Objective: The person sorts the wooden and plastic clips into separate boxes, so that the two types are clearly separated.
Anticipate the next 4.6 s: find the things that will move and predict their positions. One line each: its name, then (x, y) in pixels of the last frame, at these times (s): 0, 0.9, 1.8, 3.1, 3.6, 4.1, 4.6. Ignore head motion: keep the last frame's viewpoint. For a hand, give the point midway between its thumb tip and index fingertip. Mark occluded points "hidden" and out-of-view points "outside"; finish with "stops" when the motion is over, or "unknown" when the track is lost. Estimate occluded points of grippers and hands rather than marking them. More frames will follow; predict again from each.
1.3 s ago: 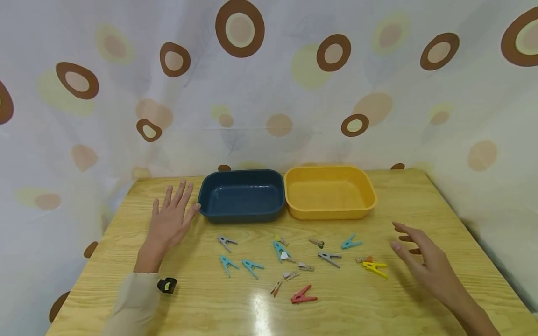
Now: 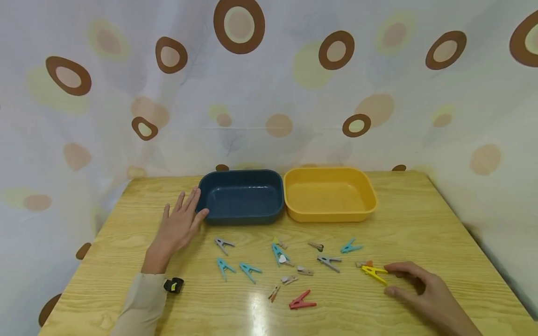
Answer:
yellow plastic clothespin: (373, 272) (373, 271) (355, 245) (302, 210) (282, 200) (261, 193) (239, 187)
right hand: (384, 270) (383, 269) (367, 247) (317, 210) (297, 200) (277, 192) (255, 187)

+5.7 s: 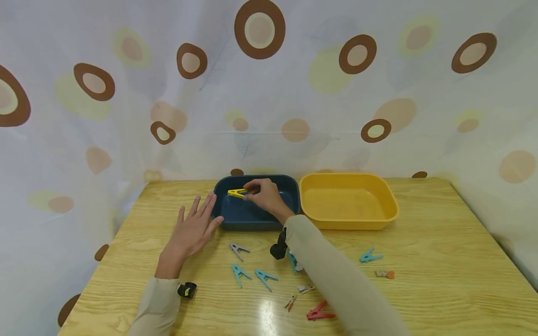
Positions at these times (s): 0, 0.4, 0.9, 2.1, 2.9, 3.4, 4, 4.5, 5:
right hand: (250, 192) (249, 194) (249, 195) (271, 191) (290, 200) (313, 207) (341, 222) (362, 231) (368, 236)

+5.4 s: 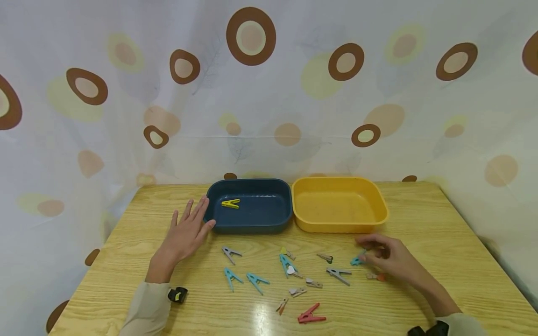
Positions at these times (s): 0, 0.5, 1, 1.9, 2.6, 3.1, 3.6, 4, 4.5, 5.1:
light blue plastic clothespin: (358, 259) (358, 259) (359, 261) (359, 257) (355, 251) (347, 244) (334, 229) (323, 225) (301, 219) (282, 209)
right hand: (360, 244) (365, 251) (365, 254) (365, 251) (362, 245) (354, 239) (341, 226) (330, 220) (313, 216) (294, 209)

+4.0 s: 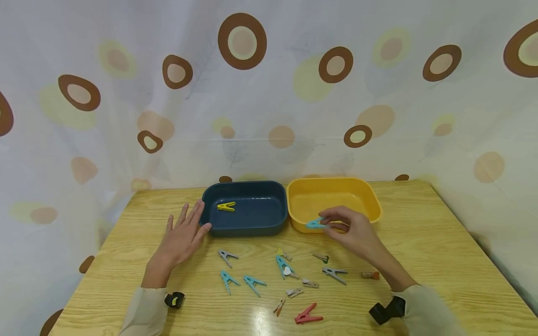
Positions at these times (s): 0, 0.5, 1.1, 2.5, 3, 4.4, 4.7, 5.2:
light blue plastic clothespin: (316, 224) (295, 219) (276, 209) (245, 194) (242, 196) (244, 202) stops
right hand: (325, 220) (307, 217) (289, 210) (258, 193) (255, 195) (256, 192) (257, 193) (275, 200)

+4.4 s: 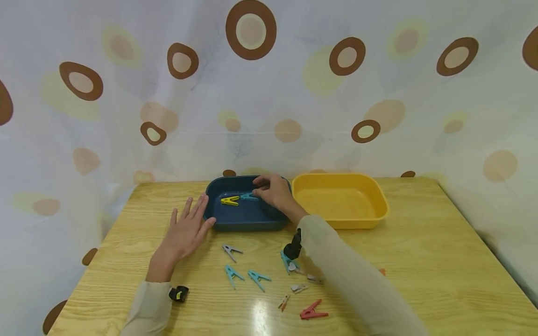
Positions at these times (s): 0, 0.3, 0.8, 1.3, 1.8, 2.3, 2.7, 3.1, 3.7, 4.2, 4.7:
gray plastic clothespin: (338, 269) (338, 269) (338, 269) (338, 269) (338, 269) (338, 269) (338, 269) (338, 269) (339, 269) (337, 262) (325, 250)
right hand: (260, 187) (262, 188) (281, 195) (314, 206) (342, 224) (345, 242) (342, 255) (343, 265) (344, 268) (343, 260) (332, 248)

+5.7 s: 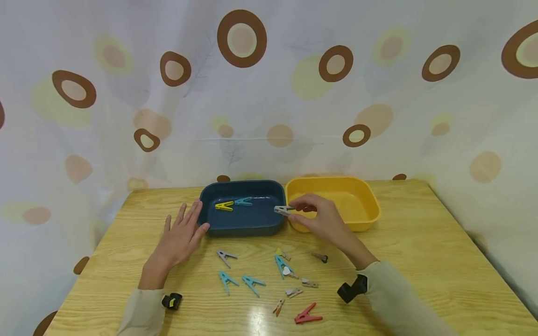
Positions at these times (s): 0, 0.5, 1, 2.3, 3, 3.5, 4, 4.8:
gray plastic clothespin: (283, 210) (270, 197) (264, 191) (264, 201) stops
right hand: (295, 210) (282, 198) (276, 191) (271, 189) (270, 189) (268, 196) (262, 208) (239, 240)

